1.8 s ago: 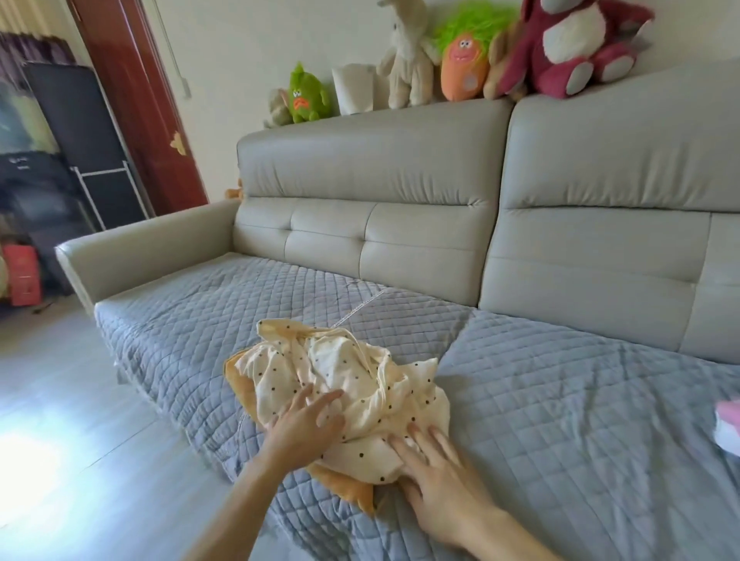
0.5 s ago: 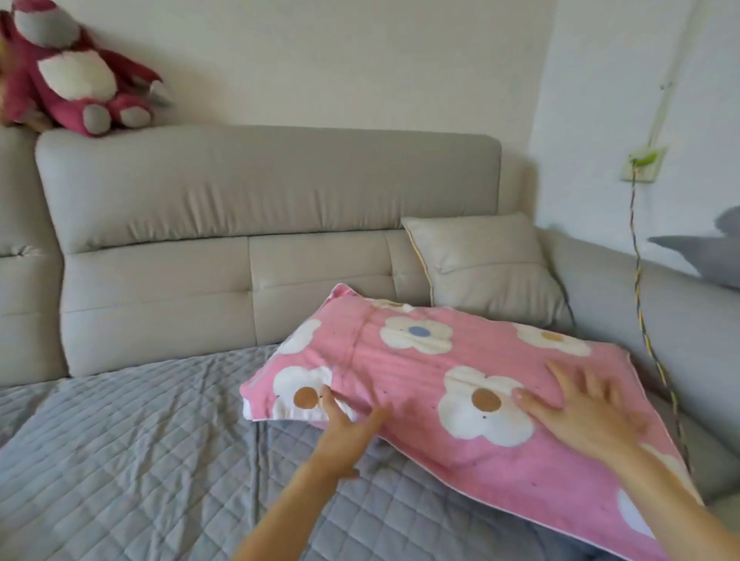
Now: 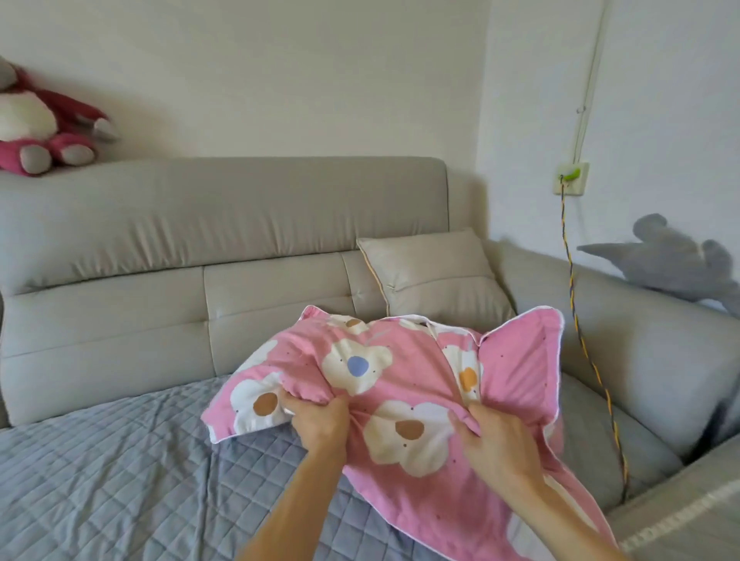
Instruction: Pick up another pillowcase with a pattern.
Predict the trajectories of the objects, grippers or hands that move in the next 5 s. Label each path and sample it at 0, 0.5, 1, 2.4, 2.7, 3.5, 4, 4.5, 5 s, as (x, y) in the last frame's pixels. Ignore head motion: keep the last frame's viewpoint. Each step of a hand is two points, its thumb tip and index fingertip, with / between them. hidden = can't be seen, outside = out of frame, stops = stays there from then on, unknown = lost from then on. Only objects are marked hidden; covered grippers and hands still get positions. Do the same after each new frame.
pink pillow with white flowers: (410, 422) (319, 402) (339, 427) (350, 435) (348, 437) (244, 448) stops
light pink pillowcase with bear motif and dotted back: hidden hidden hidden outside outside (98, 372) (11, 519) outside outside
left hand: (344, 401)/(285, 389) (248, 335)/(206, 299) (299, 431)/(256, 410) (494, 490)/(495, 457) (479, 555)/(463, 538) outside outside outside outside
right hand: (456, 414)/(476, 436) (315, 462)/(331, 452) (383, 427)/(426, 394) outside outside (152, 200)/(128, 175) (170, 415)/(190, 371) (146, 444)/(140, 426) (161, 420)/(155, 424)

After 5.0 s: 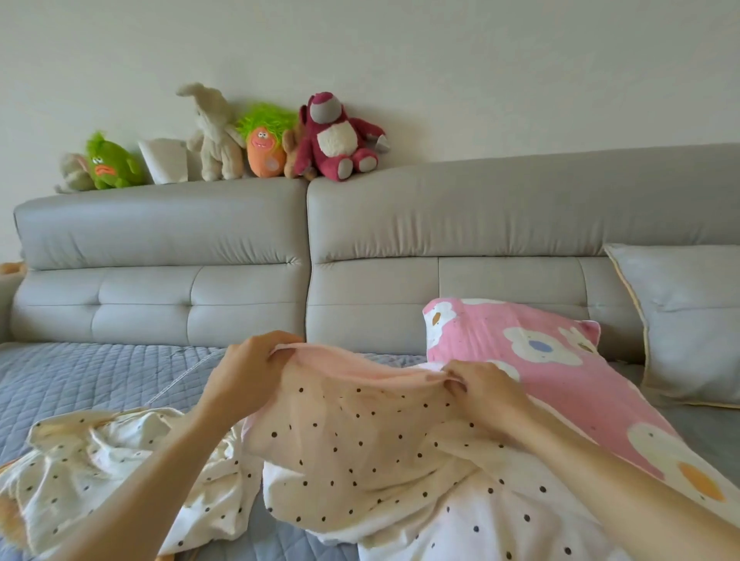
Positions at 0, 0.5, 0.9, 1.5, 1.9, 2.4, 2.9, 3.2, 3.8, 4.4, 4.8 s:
pink pillow with white flowers: (578, 399) (578, 399) (578, 399) (578, 399) (578, 399) (578, 399) (578, 399) (578, 399) (578, 399) (578, 399) (453, 338)
light pink pillowcase with bear motif and dotted back: (405, 457) (482, 468) (522, 533) (441, 269) (387, 368) (372, 386) (340, 397) (341, 490) (362, 411) (362, 346) (351, 384)
left hand: (288, 344)/(304, 343) (373, 354)/(357, 341) (447, 472)/(438, 421) (391, 266)/(374, 230) (346, 395)/(341, 403) (380, 481)/(385, 448) (208, 469)/(229, 451) outside (336, 365)/(328, 351) (330, 308)/(302, 281) (400, 404)/(394, 371)
right hand: (449, 377)/(442, 379) (495, 295)/(510, 326) (571, 523)/(573, 395) (480, 289)/(482, 242) (383, 433)/(371, 391) (431, 409)/(404, 382) (411, 432)/(408, 415) outside (377, 372)/(390, 342) (405, 314)/(410, 284) (428, 385)/(438, 349)

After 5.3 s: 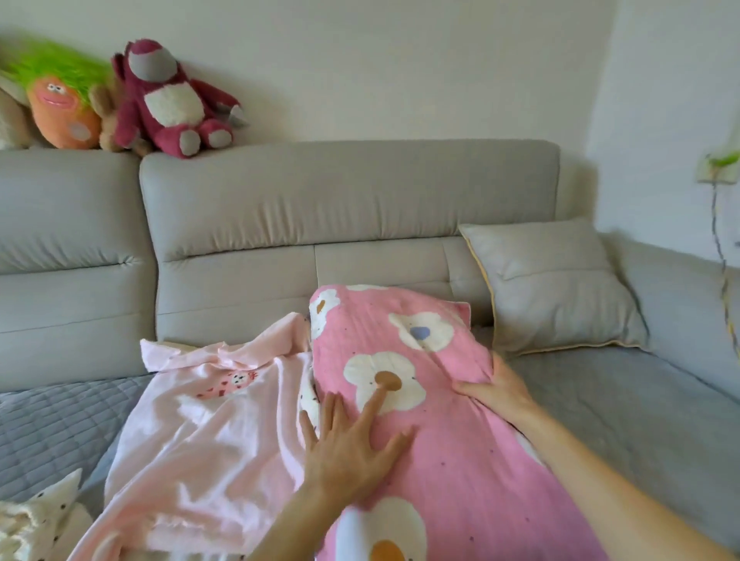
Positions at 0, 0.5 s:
pink pillow with white flowers: (428, 428) (668, 393)
left hand: (406, 421)/(379, 377) (646, 445)/(598, 382)
right hand: (448, 386)/(470, 356) (710, 363)/(739, 327)

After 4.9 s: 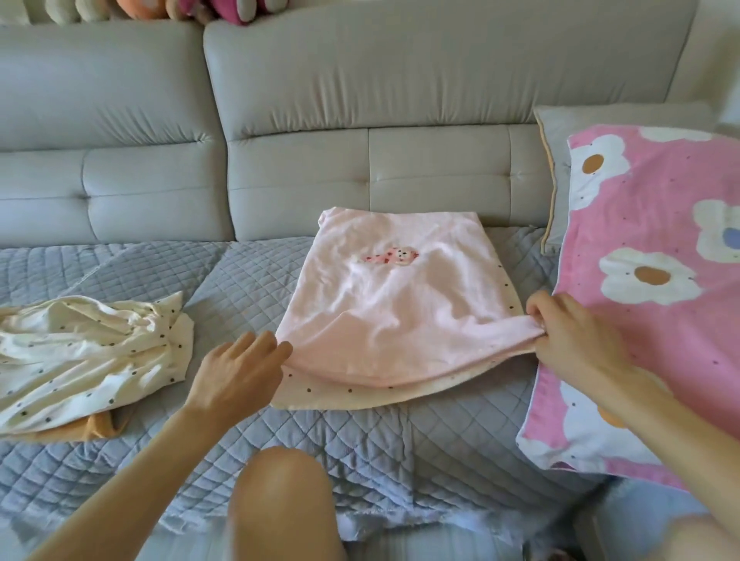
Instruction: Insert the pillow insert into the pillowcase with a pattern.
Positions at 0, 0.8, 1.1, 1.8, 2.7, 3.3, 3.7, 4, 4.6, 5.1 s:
pink pillow with white flowers: (653, 301) (716, 309) outside (620, 253) (381, 305) (405, 340) (572, 460) (475, 464) (488, 480) (459, 397)
light pink pillowcase with bear motif and dotted back: (399, 307) (403, 298) (403, 298) (403, 298) (403, 298) (403, 298) (403, 298) (403, 298) (398, 312) (393, 274)
left hand: (264, 365)/(276, 357) (437, 363)/(434, 339) (597, 280)/(542, 259) (591, 196)/(606, 177) (312, 338)/(324, 337) (347, 234)/(337, 195) (554, 421)/(530, 407) (489, 353)/(476, 349) (482, 362)/(481, 363) (487, 274)/(481, 288)
right hand: (554, 339)/(537, 318) (600, 354)/(678, 272) (692, 328)/(698, 309) (715, 236)/(705, 249) (405, 222)/(445, 217) (457, 247)/(469, 267) (571, 372)/(581, 351) (515, 435)/(508, 419) (502, 442)/(501, 424) (510, 325)/(504, 287)

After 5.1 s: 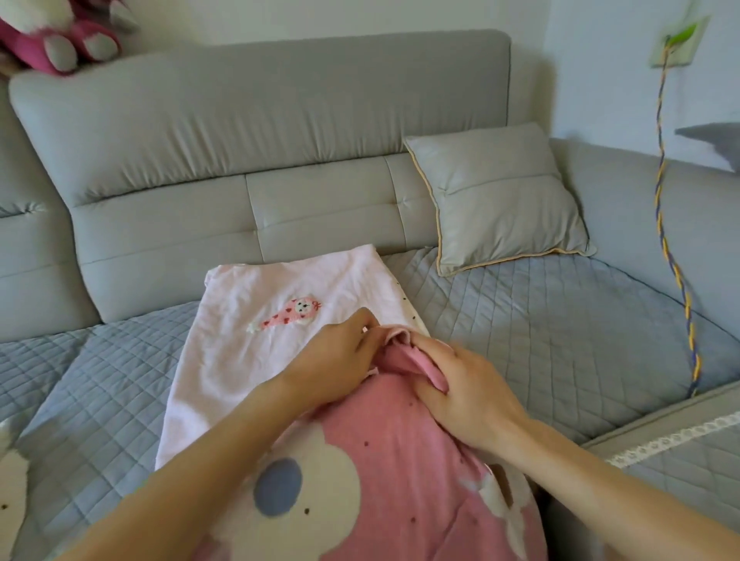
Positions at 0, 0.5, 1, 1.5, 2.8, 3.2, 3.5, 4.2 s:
pink pillow with white flowers: (376, 474) (338, 405) (336, 339) (345, 337) (396, 429) (426, 455) stops
light pink pillowcase with bear motif and dotted back: (283, 341) (260, 282) (306, 252) (327, 233) (300, 305) (327, 316) (383, 287) (384, 330)
left hand: (378, 326)/(376, 342) (384, 248)/(383, 267) (283, 304)/(274, 296) (276, 228)/(265, 220) (320, 385)/(304, 389) (249, 404)/(241, 399) (318, 363)/(315, 302) (429, 363)/(418, 326)
right hand: (411, 378)/(398, 337) (365, 337)/(360, 327) (400, 281)/(399, 274) (424, 266)/(425, 257) (444, 302)/(446, 309) (470, 316)/(457, 321) (487, 300)/(487, 330) (453, 362)/(481, 355)

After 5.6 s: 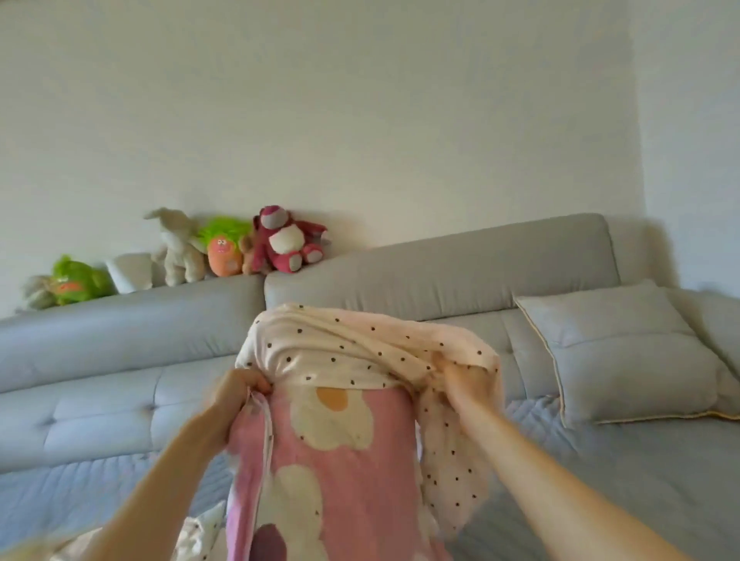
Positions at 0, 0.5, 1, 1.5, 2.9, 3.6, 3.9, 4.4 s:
pink pillow with white flowers: (335, 468) (305, 486) (308, 534) (460, 500) (487, 501) (429, 479) (432, 491) (428, 482)
light pink pillowcase with bear motif and dotted back: (376, 353) (345, 388) (311, 428) (432, 399) (478, 417) (453, 417) (449, 418) (374, 413)
left hand: (273, 392)/(268, 386) (240, 453)/(238, 445) (213, 464)/(198, 492) (375, 444)/(365, 450) (470, 420)/(455, 432) (374, 459)/(376, 459) (373, 453)/(377, 455) (370, 444)/(368, 464)
right hand: (438, 346)/(441, 359) (363, 341)/(360, 337) (340, 446)/(340, 435) (503, 420)/(513, 415) (541, 489)/(548, 510) (372, 496)/(393, 456) (368, 503)/(394, 453) (450, 398)/(437, 391)

